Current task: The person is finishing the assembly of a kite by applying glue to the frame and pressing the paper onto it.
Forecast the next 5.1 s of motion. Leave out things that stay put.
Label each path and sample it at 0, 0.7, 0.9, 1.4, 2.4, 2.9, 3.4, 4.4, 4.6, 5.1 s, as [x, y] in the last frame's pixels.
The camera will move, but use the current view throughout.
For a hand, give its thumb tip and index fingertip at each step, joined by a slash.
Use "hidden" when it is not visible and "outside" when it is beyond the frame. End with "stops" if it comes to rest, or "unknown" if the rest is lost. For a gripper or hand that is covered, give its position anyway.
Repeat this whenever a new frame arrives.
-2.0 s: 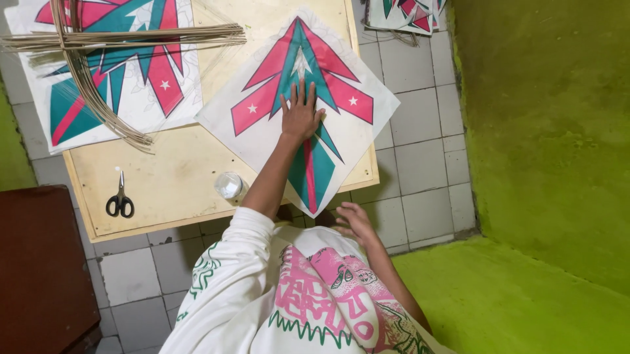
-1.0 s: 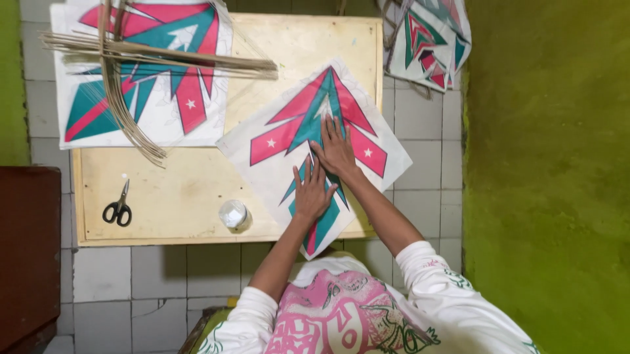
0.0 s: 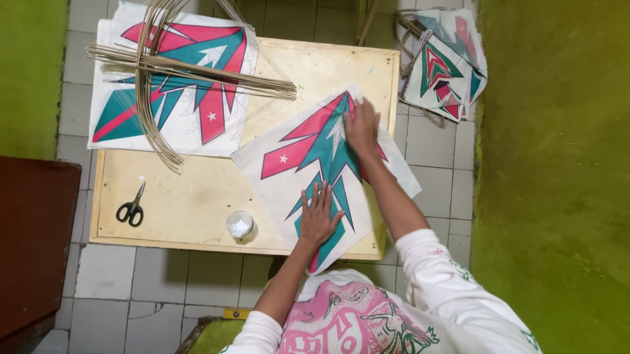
left hand: [345, 211]/[331, 185] [347, 210]/[332, 183] [347, 209]/[332, 183] [347, 210]/[332, 182] [349, 209]/[332, 181] [350, 209]/[333, 182] [346, 222]/[335, 200] [336, 254]/[327, 226] [333, 257]/[326, 229] [320, 275]/[323, 249]
right hand: [343, 113]/[354, 98] [348, 91]/[357, 74] [349, 87]/[357, 71] [345, 109]/[353, 91] [334, 126]/[340, 106] [331, 150]/[337, 126] [331, 166]/[336, 140] [325, 196]/[330, 171] [326, 198]/[339, 173] [322, 215]/[353, 189]

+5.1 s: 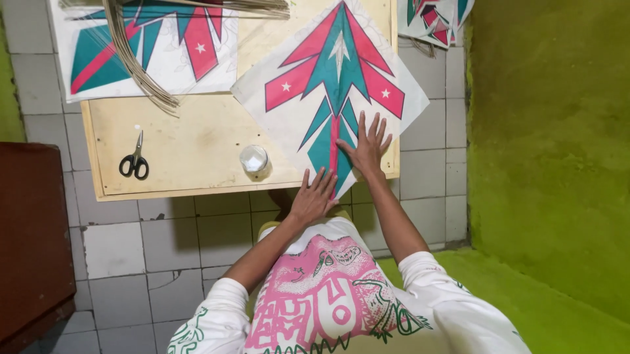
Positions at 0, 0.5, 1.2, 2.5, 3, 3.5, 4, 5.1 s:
left hand: [340, 201]/[338, 176] [331, 206]/[319, 202] [334, 202]/[328, 204] [335, 202]/[330, 203] [333, 203]/[326, 206] [337, 201]/[329, 203] [335, 202]/[327, 203] [334, 199]/[325, 198]
right hand: [334, 141]/[361, 112] [359, 181]/[376, 189] [341, 190]/[345, 195] [358, 188]/[360, 190] [414, 106]/[411, 113] [418, 106]/[422, 108] [421, 107]/[418, 110] [421, 107]/[424, 105]

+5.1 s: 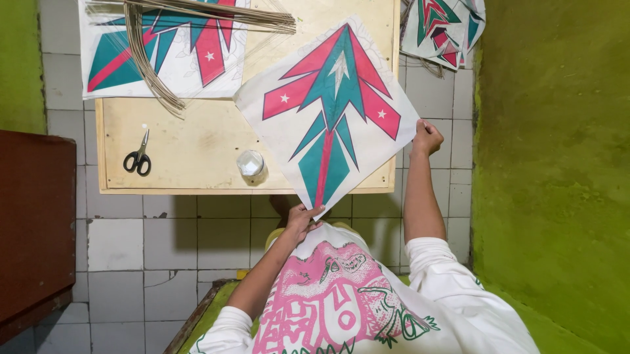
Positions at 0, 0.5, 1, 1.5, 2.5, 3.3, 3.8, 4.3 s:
right hand: [419, 122]/[422, 120] [420, 121]/[421, 122] [436, 117]/[447, 121] [328, 150]/[330, 129] [327, 110]/[333, 93] [324, 77]/[337, 65] [329, 69]/[344, 48] [323, 145]/[346, 118]

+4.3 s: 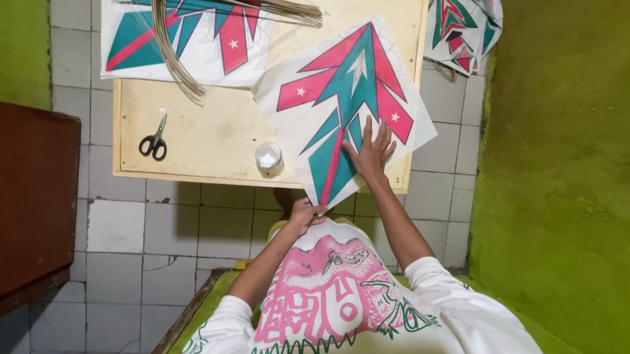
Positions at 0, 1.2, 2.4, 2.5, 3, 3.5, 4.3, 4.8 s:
white diamond kite with pink and teal jet design: [348, 115] [346, 113] [345, 115] [345, 115] [351, 107] [352, 104] [351, 104] [349, 98]
left hand: [329, 208]/[322, 200] [324, 217]/[320, 203] [327, 210]/[315, 206] [327, 209]/[315, 207] [337, 201]/[325, 199] [322, 205]/[307, 196] [273, 173]/[248, 139] [262, 162]/[257, 124]
right hand: [342, 142]/[368, 116] [327, 181]/[332, 157] [324, 185]/[331, 161] [324, 184]/[330, 162] [331, 173]/[338, 153] [334, 168]/[344, 143] [334, 165]/[343, 147] [328, 161]/[341, 145]

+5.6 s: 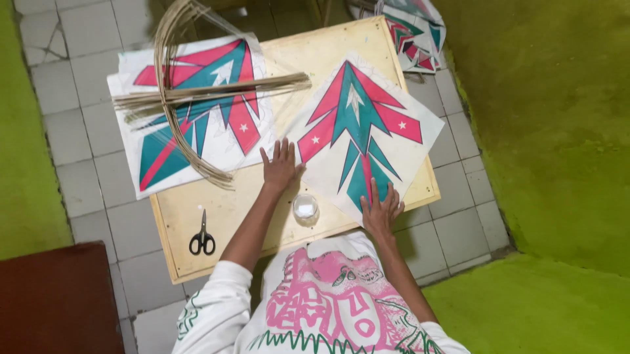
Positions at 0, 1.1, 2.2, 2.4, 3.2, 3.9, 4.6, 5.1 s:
left hand: [304, 165]/[293, 145] [310, 162]/[295, 139] [313, 161]/[293, 141] [312, 160]/[293, 140] [369, 189]/[367, 164] [363, 169]/[360, 146] [360, 162]/[364, 140] [359, 158]/[358, 137]

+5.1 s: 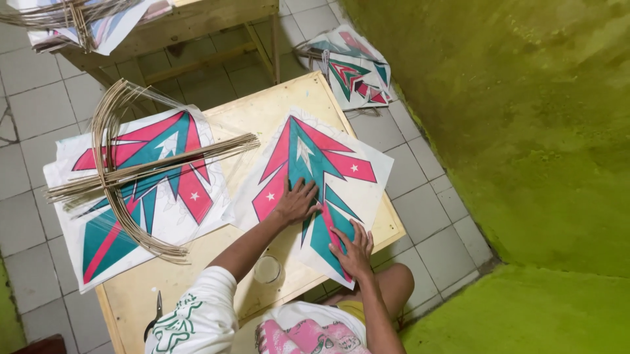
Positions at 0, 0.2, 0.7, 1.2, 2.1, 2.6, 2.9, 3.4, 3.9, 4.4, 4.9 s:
left hand: [321, 207]/[317, 186] [322, 208]/[317, 185] [321, 206]/[320, 182] [323, 211]/[323, 191] [328, 224]/[321, 198] [329, 228]/[326, 200] [350, 242]/[332, 222] [363, 273]/[343, 259] [359, 262]/[341, 252] [357, 247]/[335, 234] [354, 222]/[331, 208]
right hand: [329, 243]/[331, 228] [329, 243]/[331, 228] [329, 244]/[332, 228] [329, 247]/[332, 229] [328, 248]/[331, 229] [335, 249]/[327, 226] [343, 240]/[330, 222] [344, 243]/[328, 223] [336, 230]/[321, 208] [335, 225]/[322, 203] [333, 205]/[320, 196]

